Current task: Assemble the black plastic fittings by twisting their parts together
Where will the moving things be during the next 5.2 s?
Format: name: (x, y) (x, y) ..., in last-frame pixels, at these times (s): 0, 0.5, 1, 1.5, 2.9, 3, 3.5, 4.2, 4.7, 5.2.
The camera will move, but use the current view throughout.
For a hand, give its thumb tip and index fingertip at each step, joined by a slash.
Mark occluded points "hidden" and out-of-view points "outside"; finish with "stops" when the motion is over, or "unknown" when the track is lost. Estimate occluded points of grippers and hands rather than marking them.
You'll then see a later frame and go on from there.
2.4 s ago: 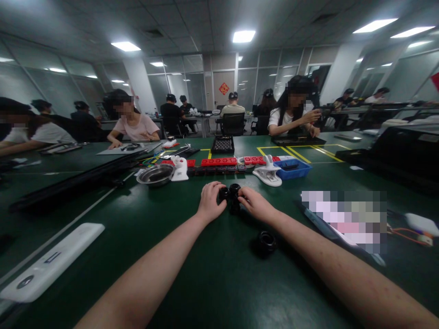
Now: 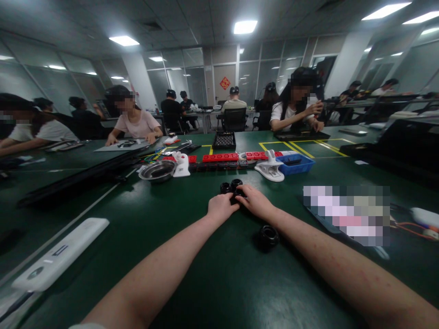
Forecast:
black fitting threaded body: (270, 234) (270, 234) (270, 234) (270, 234) (239, 234) stops
black fitting cap nut: (268, 240) (268, 240) (268, 240) (268, 240) (231, 239) stops
left hand: (239, 203)/(234, 202) (237, 204)/(232, 204) (230, 195)/(219, 176) (228, 198)/(225, 188) (239, 251)/(235, 237) (241, 252)/(235, 238) (241, 253)/(236, 236) stops
right hand: (238, 197)/(235, 189) (238, 199)/(238, 188) (242, 198)/(241, 190) (242, 197)/(241, 189) (233, 242)/(236, 224) (234, 240)/(240, 227) (236, 240)/(236, 224) (242, 248)/(236, 221) (239, 252)/(234, 220) (237, 251)/(236, 216)

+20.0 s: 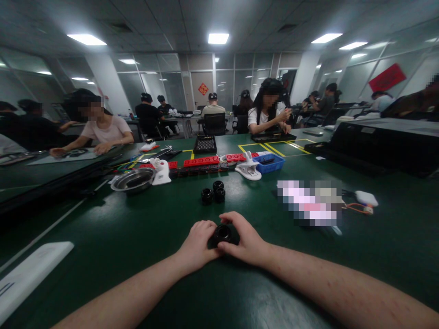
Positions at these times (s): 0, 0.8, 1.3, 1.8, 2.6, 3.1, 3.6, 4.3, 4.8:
black fitting threaded body: (224, 233) (224, 233) (224, 233) (224, 234) (223, 234) (223, 234) (223, 232) (229, 223) (228, 226)
black fitting cap nut: (214, 240) (214, 241) (214, 241) (214, 241) (214, 241) (214, 241) (214, 240) (151, 237) (122, 239)
left hand: (226, 248)/(222, 236) (224, 248)/(223, 234) (222, 248)/(223, 234) (222, 248)/(222, 235) (225, 248)/(223, 232) (222, 248)/(223, 235) (222, 248)/(222, 234) (157, 242)/(153, 231) (131, 236)/(119, 220)
right hand: (222, 245)/(220, 218) (225, 244)/(218, 218) (225, 244)/(217, 217) (224, 245)/(217, 217) (221, 253)/(215, 214) (224, 247)/(217, 214) (220, 244)/(218, 217) (224, 232)/(227, 209) (226, 234)/(225, 210)

